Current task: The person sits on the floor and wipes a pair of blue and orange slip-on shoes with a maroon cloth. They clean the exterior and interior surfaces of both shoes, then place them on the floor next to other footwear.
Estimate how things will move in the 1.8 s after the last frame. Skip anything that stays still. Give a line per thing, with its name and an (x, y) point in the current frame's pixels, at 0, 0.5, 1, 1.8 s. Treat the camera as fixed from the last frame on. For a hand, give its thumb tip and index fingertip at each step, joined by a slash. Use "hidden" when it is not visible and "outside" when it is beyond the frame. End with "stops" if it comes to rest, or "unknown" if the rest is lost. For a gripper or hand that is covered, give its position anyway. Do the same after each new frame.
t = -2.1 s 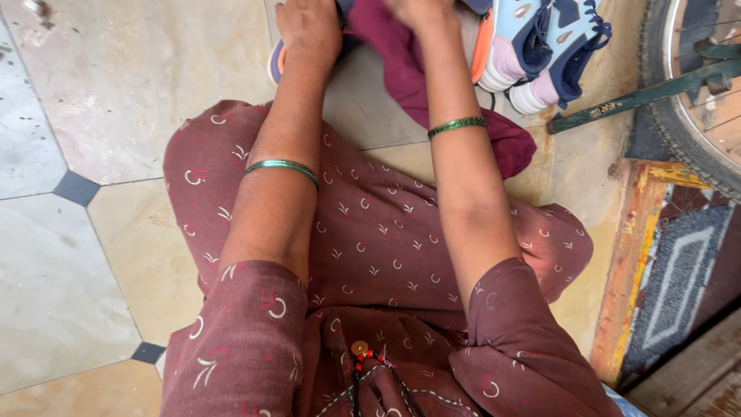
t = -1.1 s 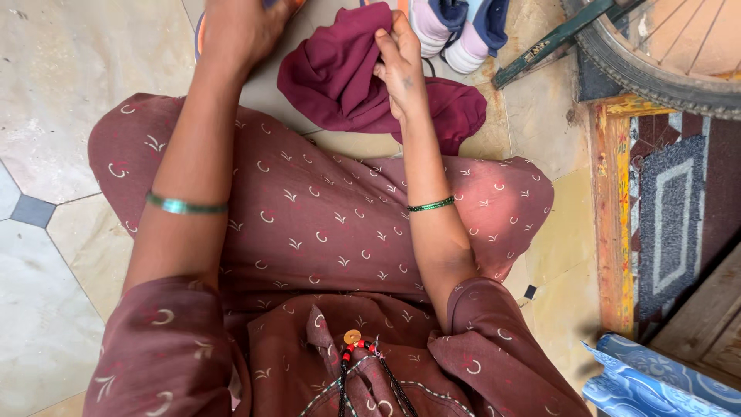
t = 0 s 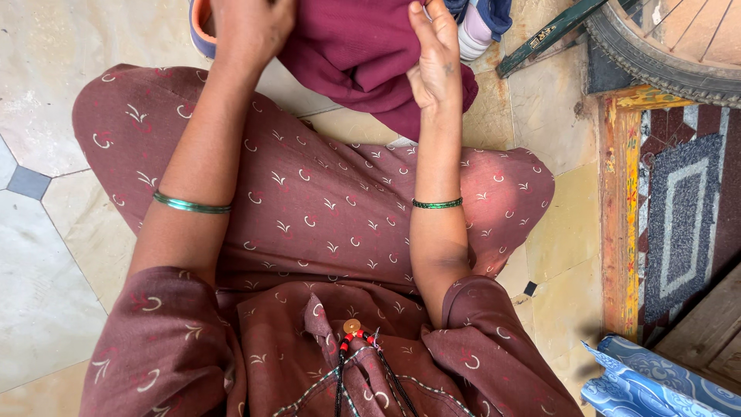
maroon cloth: (359, 56) (366, 61) (368, 65) (425, 49)
right hand: (413, 9)/outside (404, 2)/outside (382, 22)/(392, 13) outside

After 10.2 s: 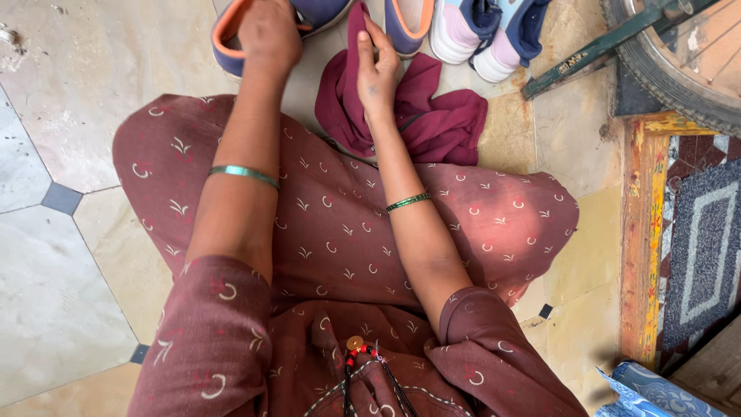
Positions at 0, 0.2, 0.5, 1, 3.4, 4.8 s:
maroon cloth: (405, 110) (418, 100) (417, 91) (417, 74) (417, 84) (392, 106)
blue and orange slip-on shoe: (289, 14) (290, 28) (293, 18) outside outside hidden
left hand: (288, 28)/(286, 17) (287, 11)/outside unknown
right hand: (362, 31)/(364, 13) (331, 2)/outside unknown

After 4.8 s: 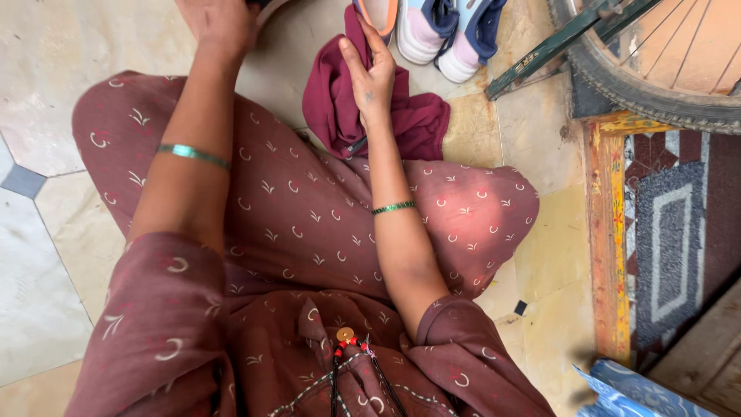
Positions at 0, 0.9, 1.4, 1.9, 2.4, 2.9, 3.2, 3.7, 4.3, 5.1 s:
maroon cloth: (353, 104) (381, 112) (378, 112) (389, 109) (383, 119) (383, 100) (393, 96) (396, 98) (388, 96) (393, 105)
blue and orange slip-on shoe: hidden (293, 45) (281, 39) (293, 36) outside outside outside outside outside outside
right hand: (343, 41)/(358, 14) (302, 72)/(304, 59) (295, 43)/(302, 32) (309, 14)/(327, 11) (320, 28)/outside (320, 11)/outside outside outside (327, 5)/outside (335, 33)/(349, 4)

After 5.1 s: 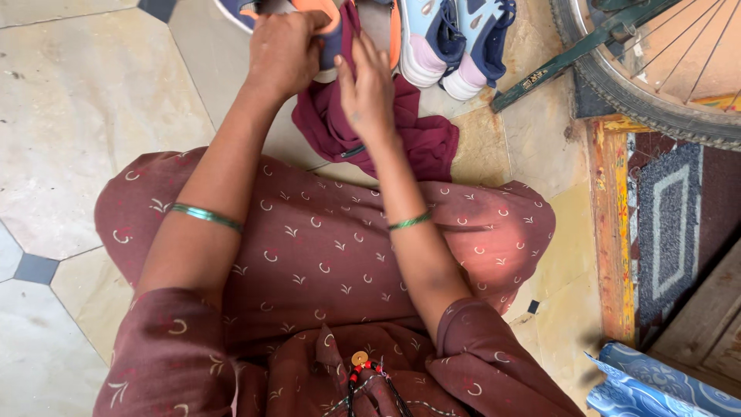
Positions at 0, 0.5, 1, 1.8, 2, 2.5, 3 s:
maroon cloth: (399, 130) (401, 124) (362, 119) (377, 126) (393, 127) (386, 128) (388, 119)
blue and orange slip-on shoe: (278, 14) (257, 15) (249, 22) (241, 26) (244, 30) (264, 36) (228, 47)
left hand: (312, 47)/(322, 29) (302, 41)/(319, 5) (303, 31)/(305, 16) (300, 45)/(311, 16) (303, 48)/(315, 14) (274, 51)/(278, 48) (302, 38)/(297, 27)
right hand: (337, 62)/(349, 33) (338, 44)/(334, 6) (344, 22)/(338, 4) (331, 50)/(330, 16) (335, 24)/(335, 2) (329, 63)/(337, 36) (339, 53)/(344, 22)

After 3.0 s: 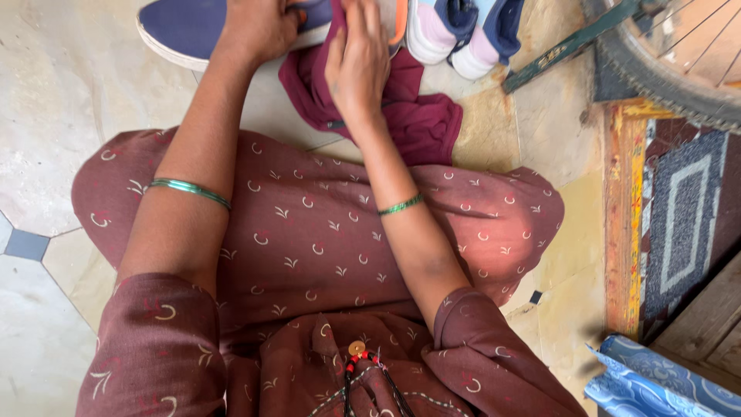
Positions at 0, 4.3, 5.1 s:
maroon cloth: (391, 104) hidden (370, 117)
blue and orange slip-on shoe: (226, 25) (283, 30) (279, 11)
left hand: (303, 17)/(298, 6) (276, 2)/outside outside

